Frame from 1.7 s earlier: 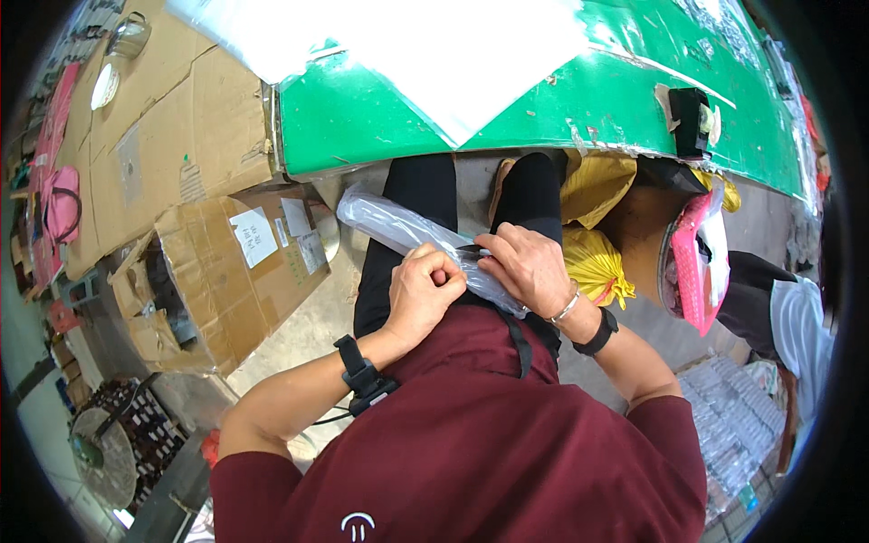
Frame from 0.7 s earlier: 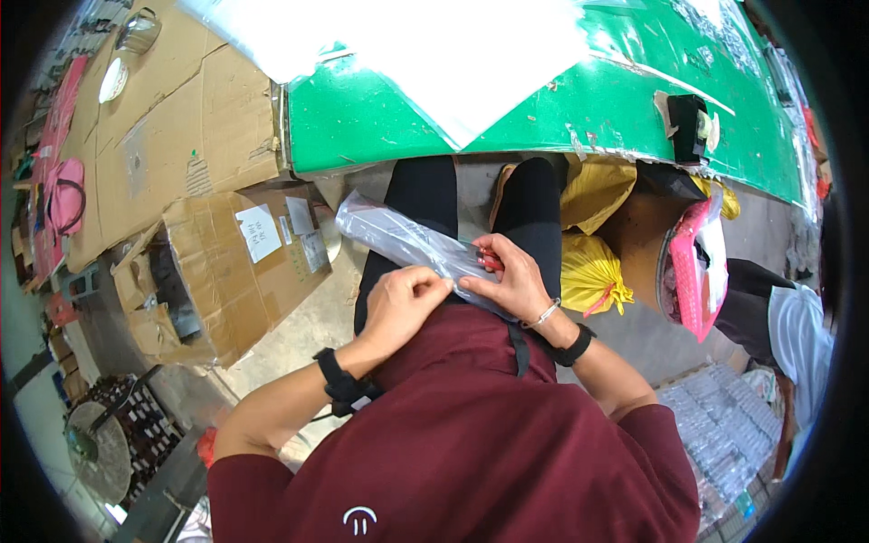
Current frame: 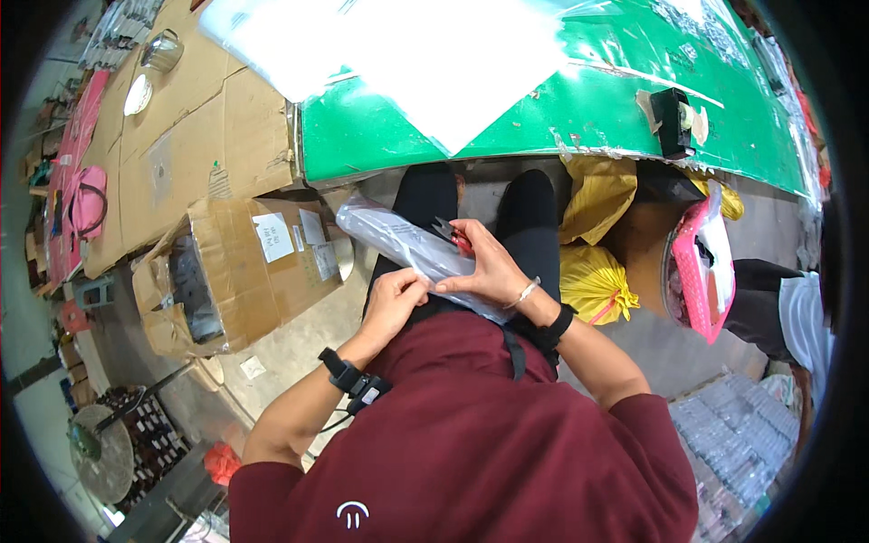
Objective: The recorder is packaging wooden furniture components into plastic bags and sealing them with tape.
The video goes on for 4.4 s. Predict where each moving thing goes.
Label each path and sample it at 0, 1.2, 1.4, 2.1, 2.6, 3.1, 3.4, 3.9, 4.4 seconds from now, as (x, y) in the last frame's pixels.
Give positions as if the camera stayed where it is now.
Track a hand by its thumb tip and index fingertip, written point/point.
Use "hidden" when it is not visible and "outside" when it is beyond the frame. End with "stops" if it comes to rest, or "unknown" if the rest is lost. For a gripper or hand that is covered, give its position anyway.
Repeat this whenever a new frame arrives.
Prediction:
brown wooden pieces in a clear plastic bag: (424, 254) (417, 267) (414, 270) (401, 266) (410, 265) (408, 265) (409, 265) (413, 262) (413, 258)
red-handled thread snips: (455, 238) (429, 230) (397, 226) (390, 241) (396, 236) (392, 234) stops
left hand: (426, 282)/(428, 291) (404, 279)/(393, 290) (394, 282)/(380, 291) (368, 267)/(361, 276) (387, 281)/(378, 290) stops
right hand: (437, 284)/(451, 223) (433, 247)/(435, 223) (401, 241)/(400, 224) (393, 252)/(394, 234) (404, 245)/(402, 227) (397, 245)/(395, 227) (395, 244)/(391, 226) (394, 242)/(396, 223) (395, 239)/(397, 221)

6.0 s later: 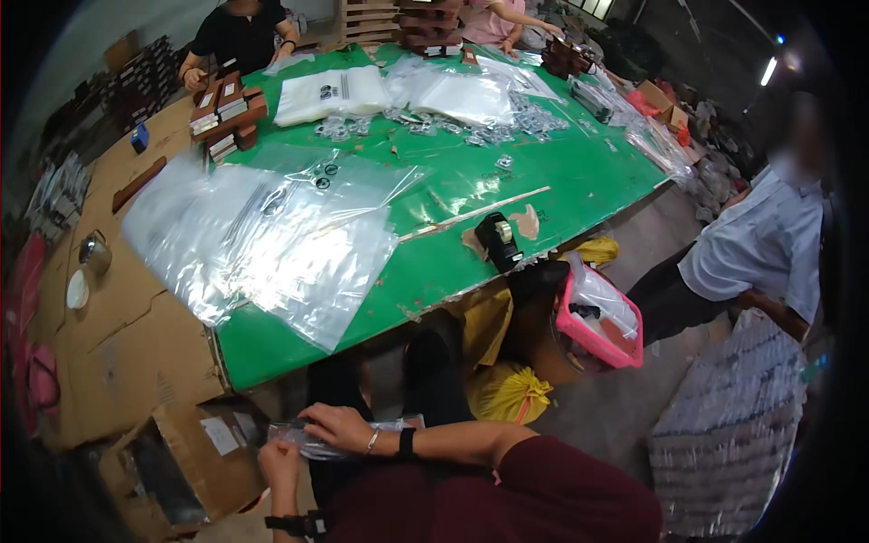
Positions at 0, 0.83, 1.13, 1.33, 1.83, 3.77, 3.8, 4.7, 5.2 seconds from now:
brown wooden pieces in a clear plastic bag: (339, 440) (342, 429) (344, 426) (342, 426) (345, 424) (350, 426) (350, 427) (355, 428) (344, 421)
red-handled thread snips: hidden (304, 421) (305, 417) (305, 414) (306, 411) (297, 422) (297, 422) (296, 424) (327, 392)
left hand: (291, 445)/(289, 450) (307, 436)/(307, 442) (308, 432)/(307, 438) (309, 431)/(308, 438) (310, 432)/(307, 438) (298, 434)/(293, 439) (298, 434)/(293, 439) (301, 432)/(295, 436) (300, 442)/(299, 449)

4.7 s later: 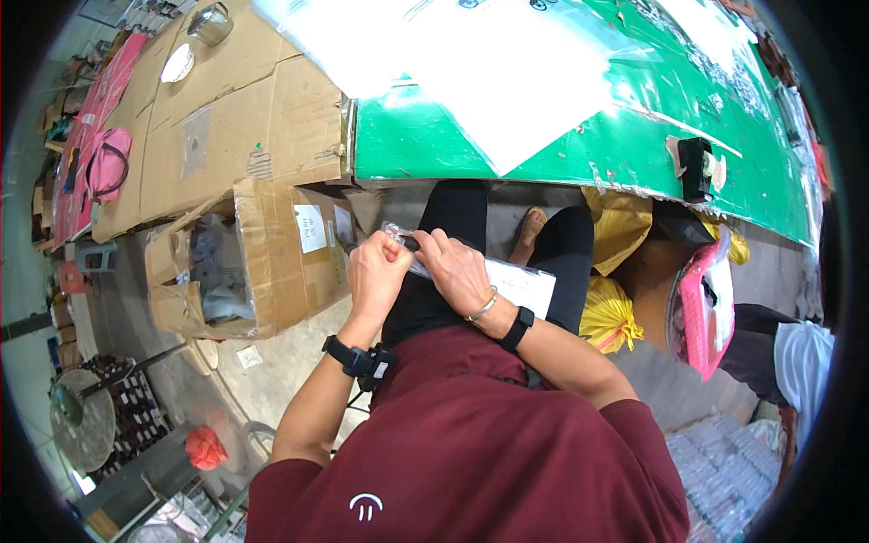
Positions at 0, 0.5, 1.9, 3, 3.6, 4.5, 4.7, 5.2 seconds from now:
brown wooden pieces in a clear plastic bag: (464, 271) (456, 259) (421, 248) (540, 253) (542, 254) (586, 163) (589, 130) (456, 110)
red-handled thread snips: (410, 243) (459, 220) (721, 200) (798, 208) hidden hidden hidden hidden
left hand: (403, 251)/(393, 254) (396, 263)/(391, 269) (364, 234)/(348, 218) (473, 155)/(431, 143) (474, 177)/(423, 159) (534, 103)/(498, 81) (521, 112)/(513, 93) (401, 123)/(401, 113)
right hand: (420, 256)/(420, 238) (455, 230)/(457, 213) (721, 204)/(717, 193) (781, 229)/(777, 229) (674, 244)/(660, 235) (622, 220)/(592, 165) (631, 182)/(593, 140) (510, 119)/(493, 130)

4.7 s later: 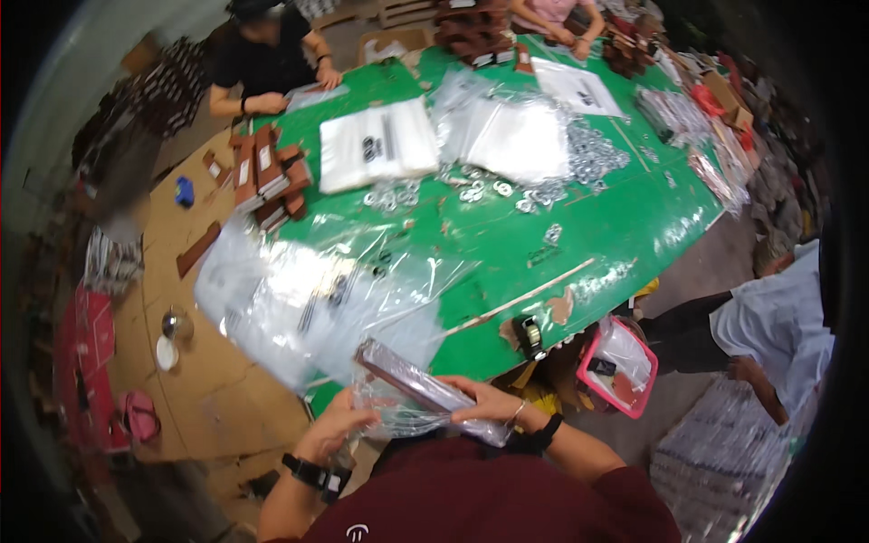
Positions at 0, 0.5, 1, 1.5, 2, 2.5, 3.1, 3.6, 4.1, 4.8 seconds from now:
brown wooden pieces in a clear plastic bag: (424, 390) (357, 386) (353, 382) (355, 381) (359, 373) (358, 363) (383, 325) (379, 338) (390, 324) (392, 329)
left hand: (379, 415)/(378, 381) (333, 422)/(330, 397) (321, 403)/(314, 396) (378, 396)/(372, 387) (392, 395)/(380, 393) (397, 384)/(386, 382) (404, 387)/(416, 379) (391, 354)/(391, 339) (376, 339)/(373, 308) (369, 347)/(366, 321)
right hand: (448, 419)/(435, 380) (386, 382)/(386, 372) (418, 391)/(402, 352) (417, 389)/(405, 372) (418, 392)/(402, 363) (416, 377)/(402, 354) (428, 352)/(426, 319) (433, 352)/(426, 322) (452, 351)/(445, 346) (431, 343)/(452, 312)

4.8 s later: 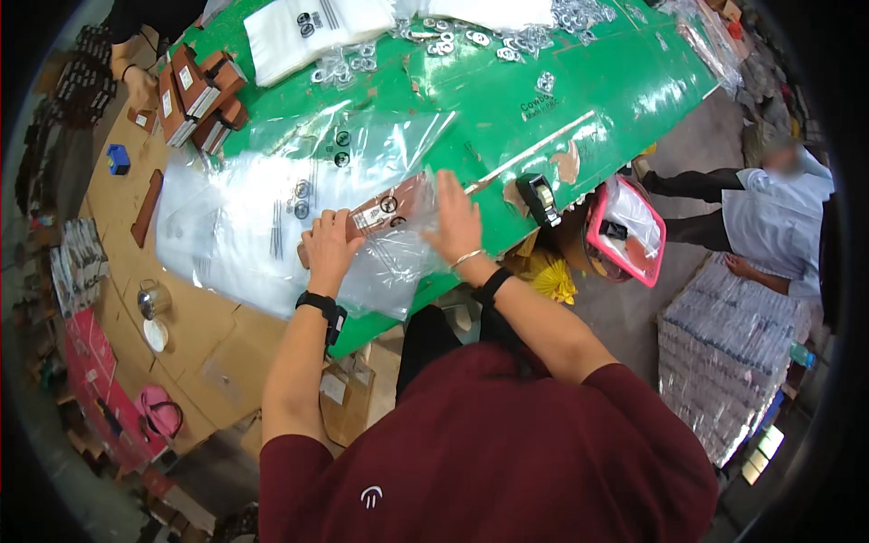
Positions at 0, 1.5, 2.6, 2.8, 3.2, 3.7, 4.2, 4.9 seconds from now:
small packet of metal washers: hidden (559, 153) hidden hidden (437, 226) (432, 226) hidden hidden
left hand: (356, 245)/(345, 216) (447, 240)/(445, 236) (457, 246)/(450, 217) (467, 253)/(457, 223) (457, 274)/(450, 244) (443, 280)/(450, 258) (441, 271)/(442, 260) (427, 280)/(417, 246)
right hand: (426, 224)/(444, 184) (548, 171)/(540, 169) (449, 234)/(450, 230) (439, 246)/(421, 234) (446, 229)/(440, 224) (452, 230)/(449, 229) (444, 229)/(432, 227) (458, 232)/(445, 223)

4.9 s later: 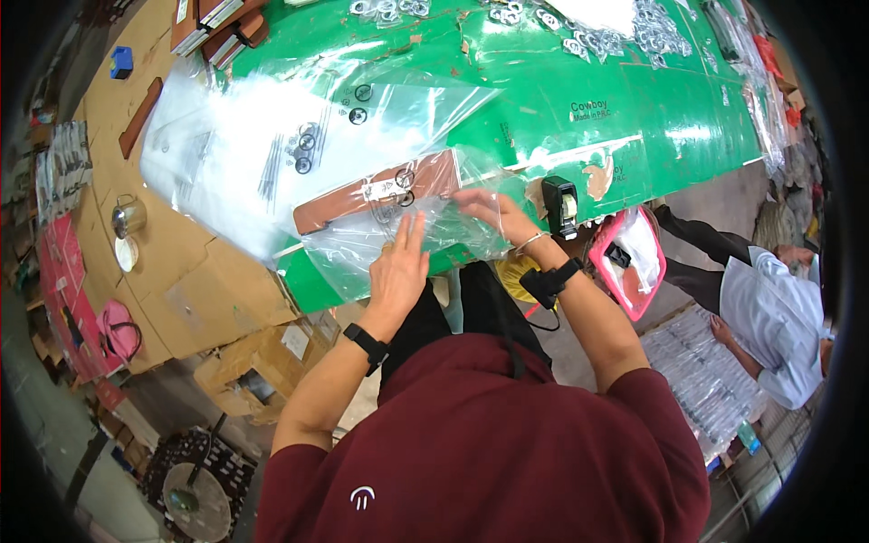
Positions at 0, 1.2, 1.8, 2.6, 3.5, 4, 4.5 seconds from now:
brown wooden pieces in a clear plastic bag: (380, 193) (382, 194) (381, 190) (375, 201) (372, 196) (371, 206) (380, 228)
left hand: (419, 255)/(418, 217) (440, 231)/(454, 212) (450, 201)/(458, 186) (461, 179)/(462, 168) (467, 168)/(464, 155) (463, 173)/(461, 148) (476, 223)/(477, 199)
right hand: (466, 212)/(454, 199) (476, 176)/(493, 147) (496, 184)/(517, 165) (499, 163)/(525, 131) (505, 136)/(505, 136) (465, 146)/(464, 130) (575, 161)/(560, 134)

